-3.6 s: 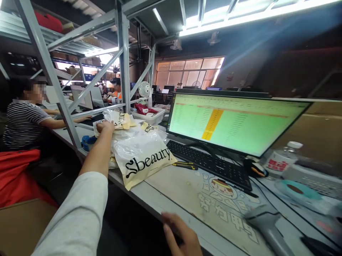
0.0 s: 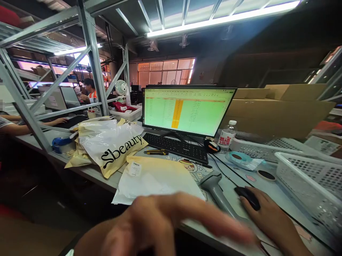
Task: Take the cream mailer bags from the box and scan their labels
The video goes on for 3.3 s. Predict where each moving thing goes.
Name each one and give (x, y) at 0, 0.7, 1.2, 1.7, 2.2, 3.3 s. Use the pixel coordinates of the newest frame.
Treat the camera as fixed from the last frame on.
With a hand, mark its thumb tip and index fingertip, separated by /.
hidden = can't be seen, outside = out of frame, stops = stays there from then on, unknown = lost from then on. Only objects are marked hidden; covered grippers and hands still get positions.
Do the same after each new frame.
cream and white mailer bag: (158, 181) (161, 186) (148, 197) (147, 200) (147, 191) (153, 167)
left hand: outside (160, 224)/(167, 195) (115, 172)/(128, 171) (169, 208)/(179, 195) (183, 226)/(181, 208) (162, 184)/(163, 185)

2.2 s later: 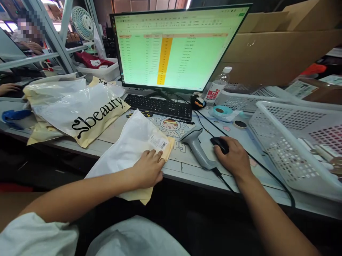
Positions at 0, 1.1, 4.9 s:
cream and white mailer bag: (131, 153) (135, 130) (140, 138)
left hand: (163, 174)/(163, 161) (145, 145)/(146, 146) (158, 162)/(161, 149)

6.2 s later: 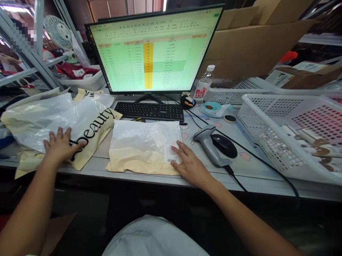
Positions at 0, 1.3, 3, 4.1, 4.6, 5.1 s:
cream and white mailer bag: (145, 146) (170, 154) stops
cream and white mailer bag: (67, 127) (87, 151) (91, 149) (128, 157) (126, 156) (148, 151)
left hand: (83, 139)/(68, 128) (69, 164)/(70, 156) (72, 167)/(74, 155) (105, 164)/(109, 155) (104, 163)/(110, 154) (124, 156)/(131, 143)
right hand: (173, 163)/(171, 149) (221, 143)/(221, 133) (219, 144)/(217, 135) (220, 144)/(218, 137) (221, 145)/(217, 139) (221, 144)/(219, 136)

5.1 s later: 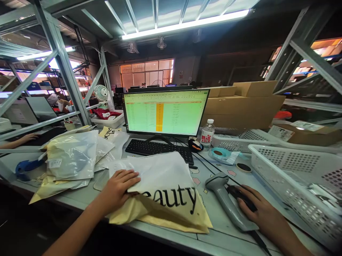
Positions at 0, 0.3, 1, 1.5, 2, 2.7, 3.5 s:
cream and white mailer bag: (158, 191) (160, 196) (160, 185) (120, 166) (123, 188) (121, 150) (124, 174)
left hand: (133, 192)/(141, 179) (136, 213)/(147, 179) (149, 217)/(145, 187) (100, 180)/(106, 183) (106, 169)/(105, 167) (104, 154)/(106, 158) (83, 197)/(83, 203)
right hand: (238, 196)/(233, 186) (240, 189)/(239, 176) (180, 178)/(179, 158) (158, 179)/(156, 170) (179, 201)/(177, 183) (154, 156)/(159, 160) (141, 156)/(146, 153)

